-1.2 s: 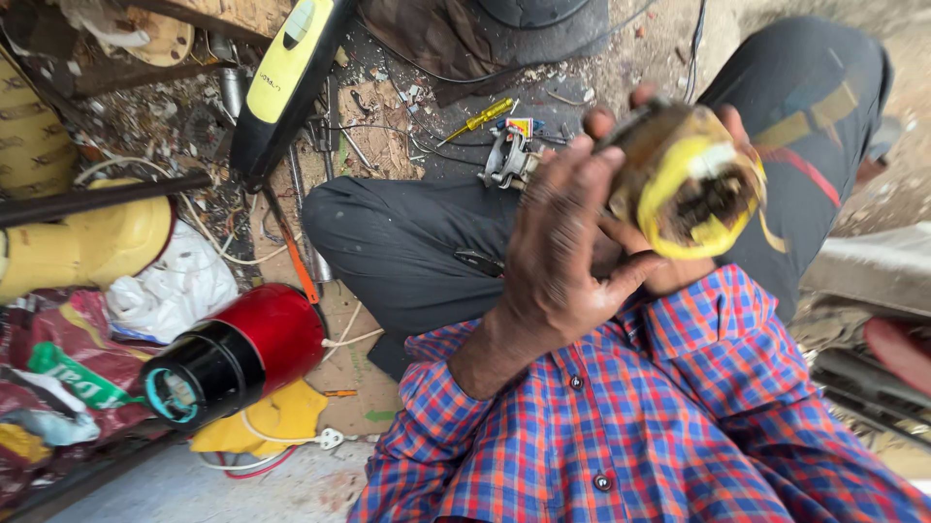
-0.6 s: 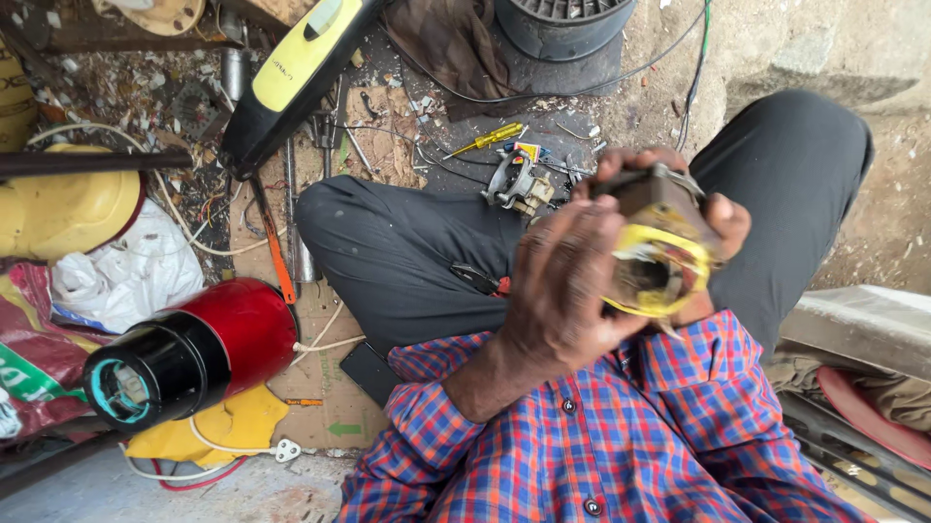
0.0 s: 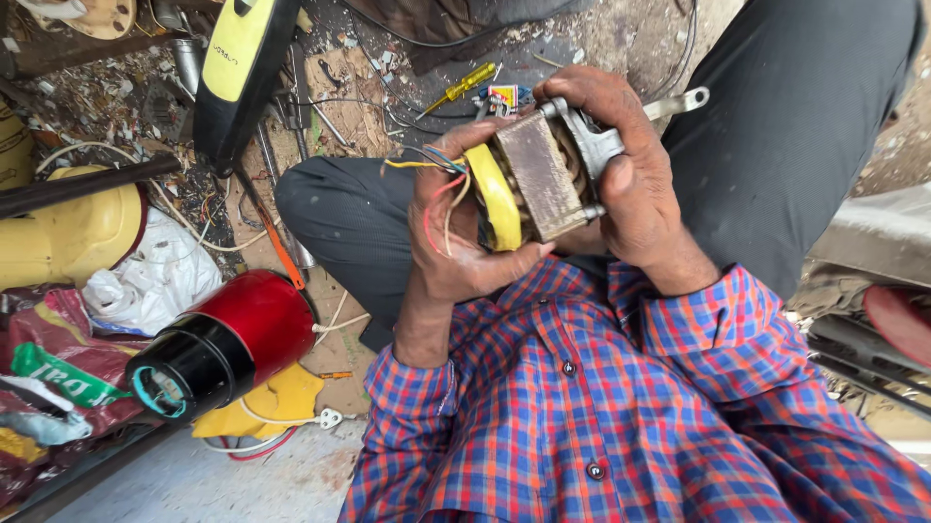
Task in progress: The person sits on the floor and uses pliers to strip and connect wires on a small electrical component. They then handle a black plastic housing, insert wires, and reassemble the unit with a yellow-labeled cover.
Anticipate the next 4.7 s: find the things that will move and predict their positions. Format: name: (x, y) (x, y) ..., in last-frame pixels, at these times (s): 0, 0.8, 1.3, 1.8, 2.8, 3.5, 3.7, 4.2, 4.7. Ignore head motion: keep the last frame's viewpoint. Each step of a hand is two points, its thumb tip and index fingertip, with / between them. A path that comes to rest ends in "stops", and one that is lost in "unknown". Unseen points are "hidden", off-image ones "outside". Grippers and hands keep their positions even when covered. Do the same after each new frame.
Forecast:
small electric motor with yellow-taped coil: (535, 176) (527, 172) (502, 179) (495, 188) (529, 200) (536, 211) (529, 198) (521, 203) (511, 208)
left hand: (549, 248)/(484, 139) (534, 244)/(472, 135) (519, 255)/(466, 141) (519, 270)/(461, 147) (524, 258)/(483, 155) (524, 259)/(543, 234) (513, 246)/(525, 203) (541, 270)/(466, 164) (524, 281)/(461, 173)
right hand: (622, 169)/(562, 98) (597, 161)/(549, 98) (572, 174)/(539, 103) (564, 191)/(536, 111) (608, 144)/(537, 119) (593, 142)/(514, 136) (594, 141)/(516, 130) (603, 175)/(537, 136) (585, 187)/(534, 140)

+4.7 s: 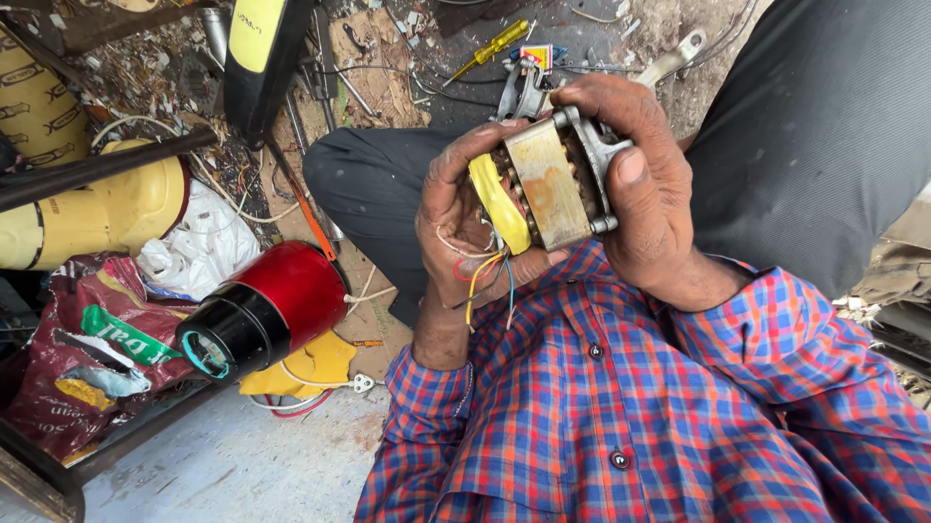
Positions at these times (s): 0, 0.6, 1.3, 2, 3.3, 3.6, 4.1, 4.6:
small electric motor with yellow-taped coil: (545, 185) (534, 190) (519, 185) (625, 111) (624, 111) (628, 99) (611, 95) (626, 116)
left hand: (557, 263)/(492, 146) (553, 272)/(486, 152) (538, 263)/(478, 144) (676, 153)/(576, 36) (587, 161)/(669, 11) (613, 157)/outside (627, 133)/(668, 14) (607, 147)/(649, 36)
right hand: (630, 163)/(575, 108) (612, 172)/(568, 108) (591, 170)/(557, 115) (732, 38)/(611, 62) (694, 36)/(611, 28) (693, 29)/(614, 24) (698, 9)/(631, 10) (705, 9)/(649, 20)

